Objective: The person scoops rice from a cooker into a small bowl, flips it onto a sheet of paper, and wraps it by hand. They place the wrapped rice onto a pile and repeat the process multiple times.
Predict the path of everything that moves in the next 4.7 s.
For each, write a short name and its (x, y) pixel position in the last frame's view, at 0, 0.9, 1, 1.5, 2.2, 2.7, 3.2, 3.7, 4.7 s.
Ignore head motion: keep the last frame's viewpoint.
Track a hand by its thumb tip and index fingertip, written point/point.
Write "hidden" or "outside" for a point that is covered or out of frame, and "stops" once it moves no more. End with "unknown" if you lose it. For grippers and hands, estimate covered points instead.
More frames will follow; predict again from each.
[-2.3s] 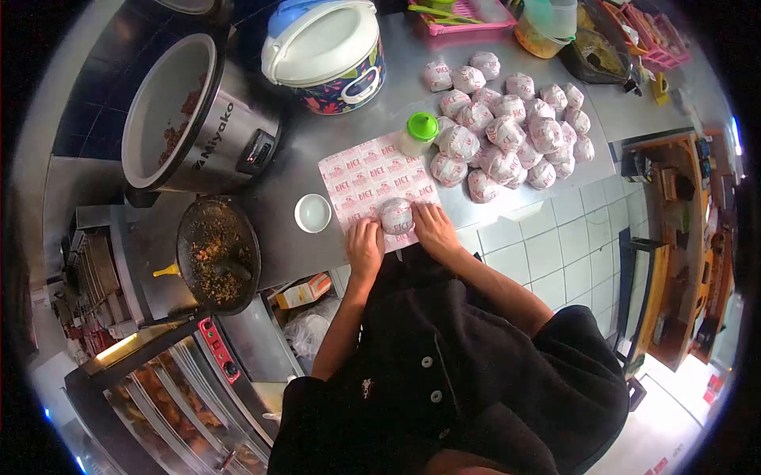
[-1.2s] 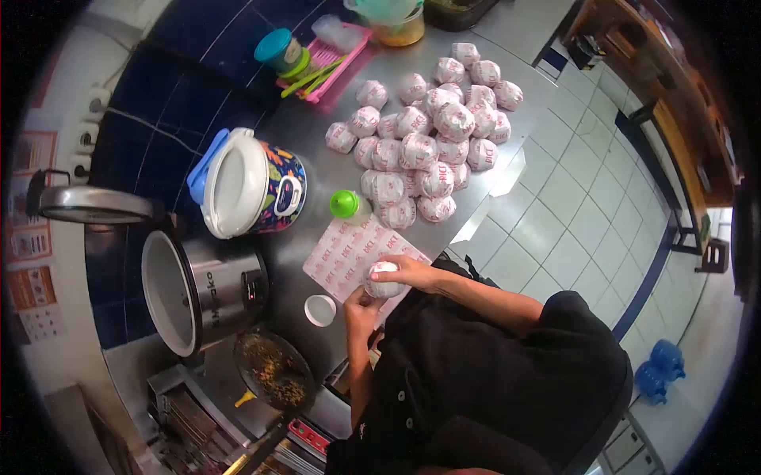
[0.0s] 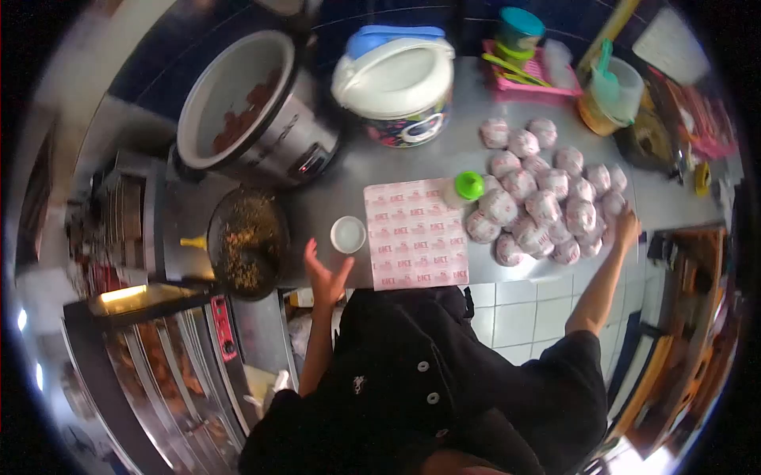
small white bowl: (348, 234) (315, 233) (308, 230) (283, 219) (271, 220) (246, 216) (172, 190) (214, 115) (198, 105)
white plastic rice paddle: hidden (253, 108) (275, 109) (273, 99) (270, 87) (246, 116) (240, 115) (247, 96) (279, 92)
molded portion of red rice: hidden hidden hidden hidden hidden hidden hidden (238, 112) (191, 95)
left hand: (349, 260)/(313, 240) (311, 249)/(293, 213) (304, 247)/(285, 211) (276, 232)/(269, 200) (262, 234)/(248, 201) (235, 225)/(226, 200) (168, 194)/(153, 171) (200, 118)/(197, 101) (171, 104)/(189, 94)
right hand: (623, 205)/(626, 207) (256, 97)/(253, 93) (270, 95)/(274, 92) (271, 69)/(272, 62) (273, 86)/(280, 82) (244, 121)/(255, 117) (243, 130)/(255, 127) (237, 100)/(253, 100) (281, 88)/(288, 84)

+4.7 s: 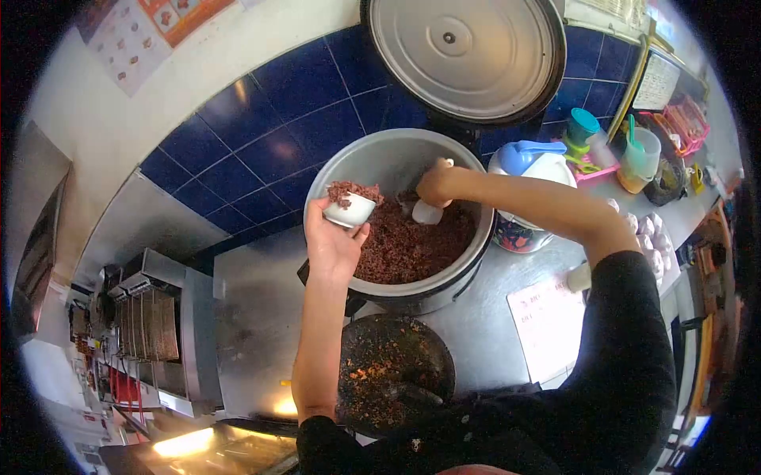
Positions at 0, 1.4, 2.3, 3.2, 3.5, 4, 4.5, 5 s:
small white bowl: (350, 208) (360, 210) (362, 201) (357, 200) (331, 202) (351, 205) (360, 211) (351, 210)
white plastic rice paddle: (432, 203) (414, 191) (424, 156) (390, 170) (410, 186) (392, 157) (365, 174) (381, 165)
molded portion of red rice: (354, 192) (372, 202) (369, 189) (360, 185) (332, 189) (353, 202) (363, 210) (354, 207)
left hand: (323, 198)/(341, 190) (344, 194)/(347, 185) (338, 185)/(357, 177) (332, 187)/(347, 173) (305, 193)/(327, 174) (321, 191)/(354, 181) (330, 186)/(364, 182) (321, 191)/(355, 182)
right hand: (438, 199)/(441, 195) (419, 194)/(418, 185) (442, 156)/(450, 162) (412, 171)/(408, 177) (429, 177)/(432, 181) (420, 157)/(423, 166) (397, 161)/(401, 166) (402, 161)/(411, 168)

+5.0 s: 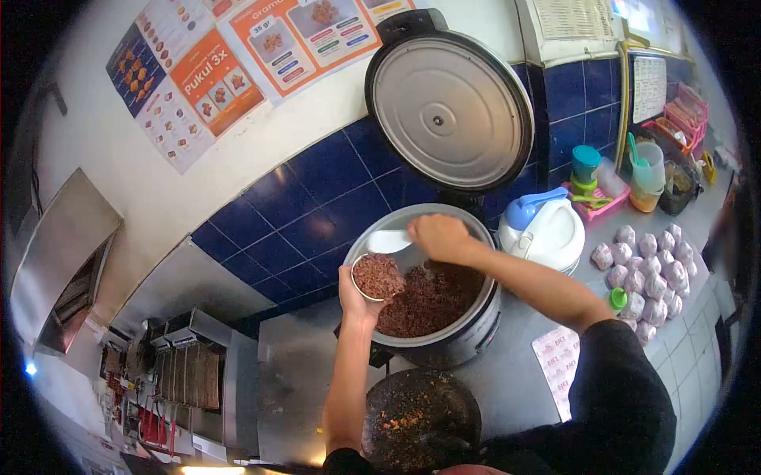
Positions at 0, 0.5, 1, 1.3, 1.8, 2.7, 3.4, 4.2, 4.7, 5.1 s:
small white bowl: (375, 278) (357, 275) (367, 273) (368, 272) (364, 278) (508, 400) (597, 356) (597, 353) (530, 397) (527, 406)
white plastic rice paddle: (397, 240) (420, 244) (413, 236) (421, 236) (406, 241) (453, 278) hidden hidden (456, 247) (456, 247)
molded portion of red rice: (377, 275) (357, 272) (365, 267) (366, 268) (362, 276) (506, 400) hidden hidden (584, 362) (584, 362)
left hand: (350, 264)/(377, 255) (338, 264)/(363, 252) (350, 262)/(373, 254) (350, 261)/(375, 252) (340, 266)/(369, 256) (477, 391)/(507, 375) (601, 360)/(595, 343) (606, 354)/(582, 347) (545, 399)/(511, 395) (542, 408)/(506, 410)
right hand: (413, 234)/(423, 239) (428, 237)/(436, 244) (430, 228)/(439, 231) (442, 228)/(446, 233) (431, 229)/(435, 240) (514, 268)/(499, 266) (630, 353)/(622, 360) (626, 357)/(624, 355) (622, 367)/(623, 357) (622, 367)/(624, 360)

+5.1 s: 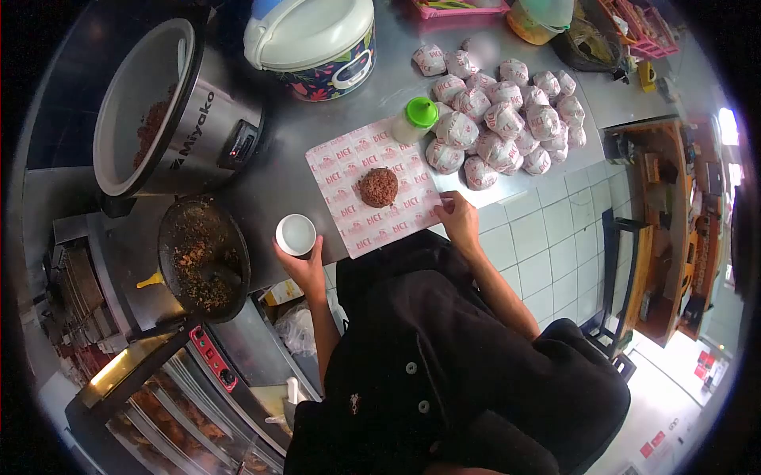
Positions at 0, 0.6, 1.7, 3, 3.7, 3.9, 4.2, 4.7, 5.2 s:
pink printed wrapping paper: (375, 186) (375, 184) (382, 207) (385, 217) (383, 216) (380, 215) (372, 216) (363, 209) (371, 212)
molded portion of red rice: (378, 186) (378, 187) (385, 212) hidden hidden hidden hidden hidden hidden
left hand: (319, 239)/(272, 238) (386, 232)/(382, 215) (395, 261)/(392, 259) (386, 247)/(390, 238) (359, 237)/(359, 234) (363, 244)/(366, 233) (372, 243)/(369, 234) (364, 231)/(355, 218) (371, 241)/(366, 236)
right hand: (437, 208)/(444, 198) (440, 192)/(442, 188) (425, 218)/(421, 208) (400, 246)/(396, 232) (412, 216)/(408, 213) (415, 222)/(408, 213) (409, 231)/(408, 221) (401, 209)/(403, 197) (405, 229)/(409, 223)

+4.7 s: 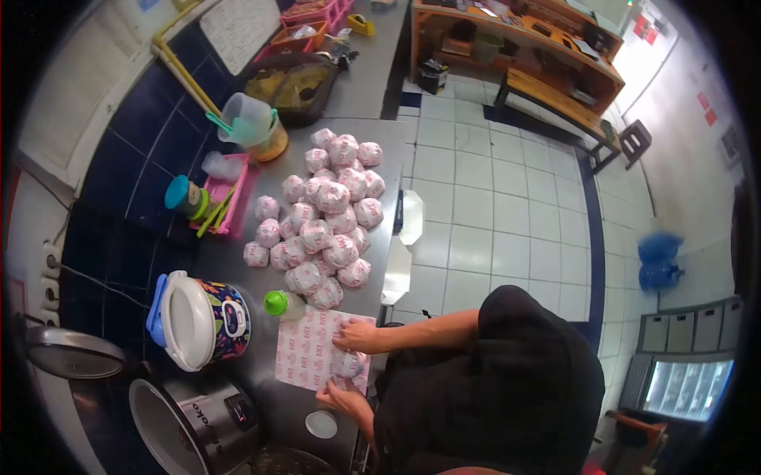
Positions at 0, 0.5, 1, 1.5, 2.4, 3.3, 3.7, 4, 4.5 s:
small white bowl: (321, 424) (321, 424) (321, 424) (321, 424) (321, 424) (316, 424) (296, 438) (284, 450) (265, 455)
white plastic rice paddle: (165, 408) (165, 408) (165, 408) (165, 408) (165, 408) (165, 408) (187, 406) (174, 392) (184, 378)
pink printed wrapping paper: (346, 362) (349, 363) (350, 360) (350, 335) (259, 203) hidden hidden hidden hidden
left hand: (346, 382)/(332, 382) (354, 383)/(348, 384) (350, 373)/(341, 372) (352, 351)/(343, 345) (345, 392)/(324, 408) (319, 415)/(300, 439) (304, 440)/(275, 452) (288, 456)/(266, 460) (269, 463)/(246, 463)
right hand: (346, 348)/(339, 341) (361, 355)/(359, 349) (360, 352)/(357, 347) (336, 333)/(339, 328) (265, 217)/(259, 195) (193, 270)/(189, 258) (173, 410)/(167, 407) (169, 400)/(166, 396) (177, 387)/(175, 383)

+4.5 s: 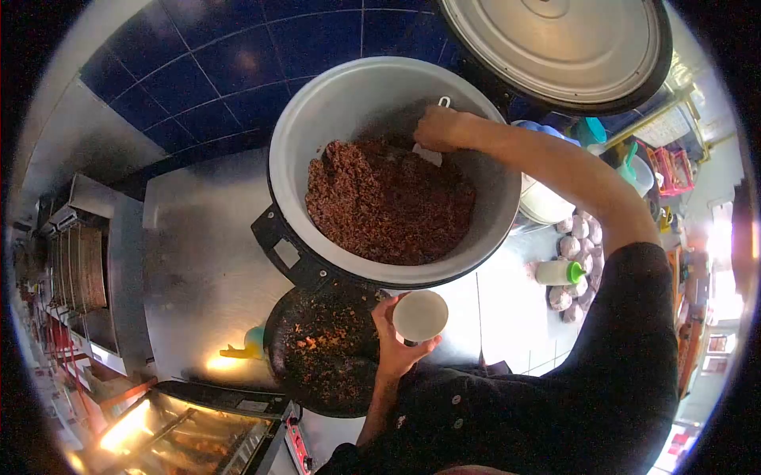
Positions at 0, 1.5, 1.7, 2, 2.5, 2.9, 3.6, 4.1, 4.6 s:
small white bowl: (420, 317) (388, 145) (393, 132) (398, 119) (374, 123) (363, 131) (348, 134) (358, 134) (376, 139)
white plastic rice paddle: (430, 147) (440, 132) (441, 129) (442, 123) (504, 77) (462, 82) (465, 92) (465, 96) (436, 94)
molded portion of red rice: hidden (425, 127) (434, 122) (429, 92) (394, 102) (383, 112) (369, 113) (377, 115) (407, 128)
left hand: (439, 339)/(396, 299) (418, 152)/(357, 119) (419, 110)/(379, 118) (424, 99)/(400, 116) (353, 100)/(397, 102) (340, 107)/(372, 106) (326, 113)/(353, 108) (332, 114)/(364, 108) (369, 116)/(380, 108)
right hand: (438, 146)/(436, 141) (456, 126)/(450, 122) (461, 137)/(455, 125) (460, 158)/(456, 146) (521, 98)/(520, 79) (478, 122)/(464, 110) (462, 149)/(456, 143) (470, 127)/(463, 129) (468, 110)/(447, 109)

